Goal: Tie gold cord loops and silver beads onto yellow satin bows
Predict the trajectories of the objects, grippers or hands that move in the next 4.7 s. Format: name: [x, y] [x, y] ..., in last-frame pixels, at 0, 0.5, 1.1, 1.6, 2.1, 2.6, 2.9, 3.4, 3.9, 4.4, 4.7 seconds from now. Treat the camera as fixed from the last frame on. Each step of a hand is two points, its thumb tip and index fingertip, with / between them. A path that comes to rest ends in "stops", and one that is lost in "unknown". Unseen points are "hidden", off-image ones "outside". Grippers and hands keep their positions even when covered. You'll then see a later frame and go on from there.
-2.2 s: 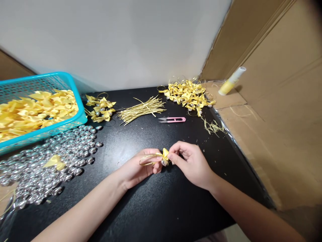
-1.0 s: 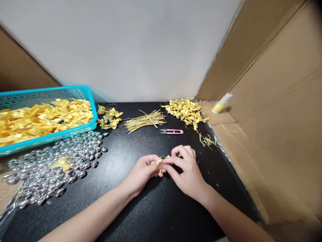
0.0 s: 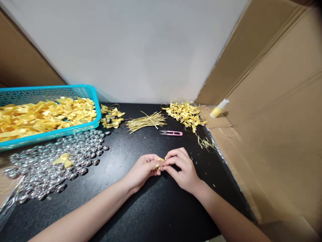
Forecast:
yellow satin bow with gold cord and silver bead: [161, 164] [163, 162] [155, 147] [158, 152] [159, 151] [162, 156] [163, 159] [163, 161] [164, 162] stops
left hand: [167, 162]/[163, 167] [168, 162]/[163, 167] [158, 149]/[153, 152] [161, 152]/[156, 157] [161, 152]/[157, 156] [164, 155]/[158, 154] [164, 159]/[158, 161] [165, 166]/[159, 163] [162, 159]/[159, 164] [167, 168]/[159, 167] [164, 161]/[159, 165]
right hand: [164, 165]/[164, 166] [168, 162]/[164, 165] [160, 216]/[165, 212] [200, 214]/[193, 209] [178, 179]/[181, 176] [174, 160]/[174, 160] [169, 167]/[166, 169] [170, 166]/[169, 171] stops

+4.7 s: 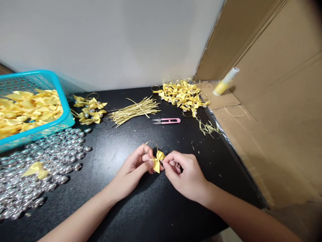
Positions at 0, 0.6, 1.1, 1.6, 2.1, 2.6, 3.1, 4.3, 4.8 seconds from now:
left hand: [157, 159]/[152, 163] [156, 157]/[155, 162] [162, 168]/[155, 166] [156, 157]/[155, 164] [156, 158]/[155, 165] [156, 158]/[155, 164] [158, 160]/[156, 165] [157, 166]/[158, 168] [159, 159]/[156, 158]
right hand: [167, 165]/[166, 171] [167, 165]/[165, 170] [167, 163]/[167, 169] [168, 163]/[168, 169] [168, 163]/[168, 169] [166, 161]/[166, 167] [164, 162]/[164, 167] [162, 162]/[162, 167] [163, 161]/[162, 164]

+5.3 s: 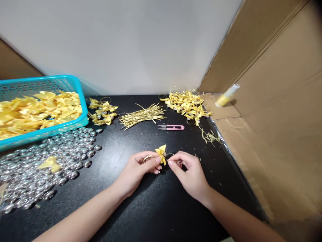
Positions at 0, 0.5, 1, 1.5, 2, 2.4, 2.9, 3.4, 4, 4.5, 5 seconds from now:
yellow satin bow with gold cord and silver bead: [162, 154] [162, 157] [158, 153] [161, 160] [162, 162] [158, 162] [158, 157] stops
left hand: [163, 159]/[163, 161] [167, 165]/[162, 167] [161, 156]/[157, 162] [166, 164]/[158, 167] [166, 165]/[160, 168] [162, 162]/[159, 165] [162, 157]/[157, 160] [164, 161]/[156, 161] stops
right hand: [170, 162]/[168, 168] [168, 163]/[167, 170] [173, 160]/[171, 158] [164, 160]/[163, 161] [162, 160]/[163, 166] [165, 133]/[169, 136] [166, 150]/[168, 148] [169, 148]/[170, 146] [172, 146]/[173, 144] [168, 147]/[169, 146] [171, 138]/[172, 136]

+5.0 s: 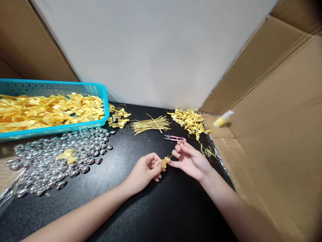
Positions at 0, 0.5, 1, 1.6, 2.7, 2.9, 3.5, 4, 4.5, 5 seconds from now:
yellow satin bow with gold cord and silver bead: [165, 162] [166, 163] [166, 163] [164, 162] [165, 162] [165, 162] [163, 161] [168, 160] [160, 154] [171, 166]
left hand: [168, 166]/[161, 167] [167, 165]/[160, 166] [167, 165]/[160, 166] [166, 165]/[159, 166] [166, 165]/[163, 168] [165, 165]/[162, 168] [163, 165]/[163, 166] [160, 161]/[162, 148] [156, 139]/[157, 143] [167, 150]/[167, 156]
right hand: [180, 146]/[179, 144] [172, 155]/[170, 153] [184, 148]/[182, 148] [190, 136]/[187, 136] [187, 131]/[185, 132] [189, 131]/[188, 133] [188, 134]/[187, 136] [181, 137]/[179, 139] [174, 129]/[173, 130] [162, 143]/[159, 143]

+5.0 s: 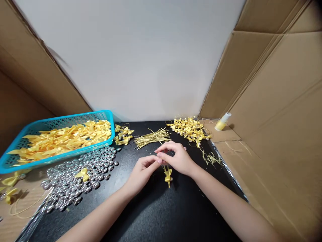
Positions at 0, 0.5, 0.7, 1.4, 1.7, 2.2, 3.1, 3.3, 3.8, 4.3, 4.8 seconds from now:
yellow satin bow with gold cord and silver bead: [168, 176] [157, 167] [150, 167] [155, 169] [156, 171] [158, 169] [158, 168] stops
left hand: [164, 161]/[166, 166] [155, 156]/[158, 163] [152, 156]/[156, 164] [156, 165]/[152, 176] [157, 165]/[152, 177] [157, 159]/[160, 169] [161, 161]/[157, 169] [161, 165]/[157, 171] [164, 161]/[164, 160] [165, 160]/[164, 162] [164, 158]/[165, 155]
right hand: [158, 154]/[156, 155] [157, 156]/[155, 157] [160, 151]/[159, 154] [160, 152]/[159, 154] [157, 156]/[158, 156] [157, 160]/[158, 163] [160, 163]/[160, 165] [163, 157]/[163, 159] [165, 152]/[164, 154] [167, 147]/[166, 149] [170, 144]/[170, 146]

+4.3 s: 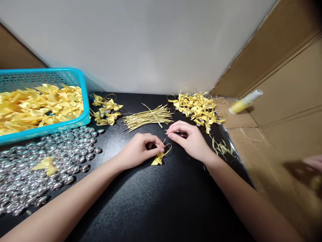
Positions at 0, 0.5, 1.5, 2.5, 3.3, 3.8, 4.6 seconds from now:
yellow satin bow with gold cord and silver bead: [158, 159] [158, 158] [157, 161] [157, 162] [157, 163] [157, 168] [159, 186]
left hand: [165, 150]/[163, 151] [164, 147]/[164, 142] [164, 154]/[165, 152] [167, 154]/[166, 155] [164, 157]/[160, 160] [163, 163]/[158, 165] [162, 180]/[159, 183]
right hand: [169, 134]/[168, 137] [173, 130]/[173, 131] [175, 129]/[176, 133] [171, 132]/[172, 135] [176, 128]/[177, 131] [176, 128]/[177, 131] [167, 130]/[171, 135]

